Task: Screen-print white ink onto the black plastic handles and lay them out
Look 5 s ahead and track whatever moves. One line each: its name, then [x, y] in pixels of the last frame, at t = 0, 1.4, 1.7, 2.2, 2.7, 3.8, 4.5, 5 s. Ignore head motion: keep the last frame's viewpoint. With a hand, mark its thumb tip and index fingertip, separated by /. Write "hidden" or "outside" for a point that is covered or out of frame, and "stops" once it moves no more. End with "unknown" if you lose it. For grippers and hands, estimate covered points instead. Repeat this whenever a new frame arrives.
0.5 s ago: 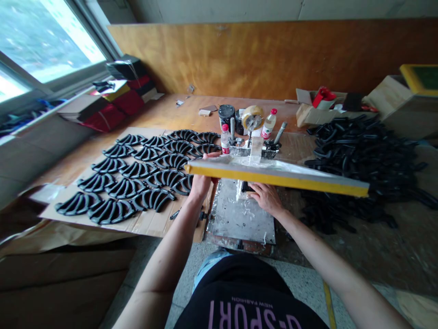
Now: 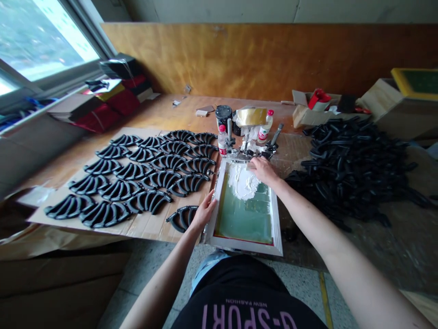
hinged printing screen with yellow edge: [244, 205] [265, 156] [261, 160] [261, 160] [261, 160] [244, 204] [246, 206] [267, 162]
small ink-covered squeegee: [252, 165] hidden hidden hidden hidden [246, 192] [250, 158] hidden
curved black plastic handle: hidden [249, 189] [231, 200] [165, 227] hidden [168, 222] stops
curved black plastic handle: hidden hidden hidden [287, 184] [248, 189] hidden hidden [249, 188]
left hand: [217, 199]/[214, 191] [205, 152]/[214, 153] [235, 199]/[240, 205] [174, 227]/[174, 238] [191, 173]/[195, 176] [216, 202]/[215, 196] [207, 192]/[212, 189] [205, 159]/[216, 159]
right hand: [251, 169]/[250, 163] [266, 181]/[267, 176] [239, 204]/[239, 202] [286, 187]/[289, 189] [252, 192]/[248, 190] [252, 191]/[248, 194] [252, 162]/[250, 148] [257, 191]/[255, 185]

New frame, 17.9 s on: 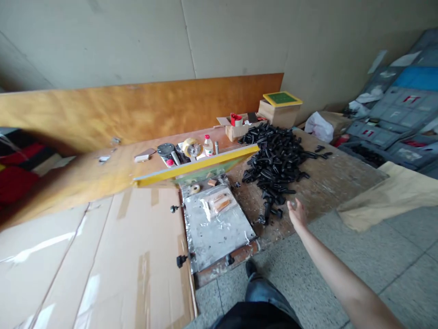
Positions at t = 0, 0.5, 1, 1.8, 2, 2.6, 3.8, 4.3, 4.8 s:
hinged printing screen with yellow edge: [202, 168] [202, 168] [202, 168] [202, 168] [209, 172] [217, 215] [208, 169] [203, 174] [203, 174]
curved black plastic handle: hidden hidden hidden [211, 205] [214, 202] hidden [217, 202] [175, 242] [165, 252]
right hand: [289, 201]/[295, 198] [280, 196]/[281, 193] [273, 191]/[271, 179] [211, 213]/[203, 202] [216, 203]/[213, 193] [210, 189]/[210, 188] [226, 191]/[223, 185] [241, 201]/[238, 201] [242, 195]/[242, 189]

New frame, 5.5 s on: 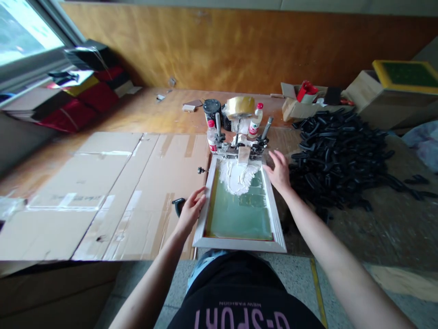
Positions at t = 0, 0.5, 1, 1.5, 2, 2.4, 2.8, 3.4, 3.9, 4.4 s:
hinged printing screen with yellow edge: [239, 201] [238, 200] [238, 200] [251, 160] [244, 154] [244, 154] [252, 155] [238, 200] [238, 200] [243, 191]
small ink-covered squeegee: [244, 154] [238, 187] [239, 165] hidden hidden hidden hidden [242, 165] [238, 185] [243, 149]
curved black plastic handle: hidden hidden hidden [242, 185] [167, 212] stops
curved black plastic handle: hidden hidden hidden hidden hidden [285, 187] [241, 185] hidden hidden hidden
left hand: [206, 195]/[206, 190] [210, 198]/[208, 193] [207, 195]/[206, 188] [195, 158]/[208, 160] [173, 210]/[177, 220] unknown
right hand: [265, 165]/[267, 155] [245, 187]/[242, 190] [239, 172]/[236, 162] [250, 185]/[249, 178] [280, 192]/[281, 188] [283, 184]/[284, 181] [247, 182]/[255, 186] [242, 168]/[240, 163] [243, 186]/[238, 188] [261, 150]/[261, 144]

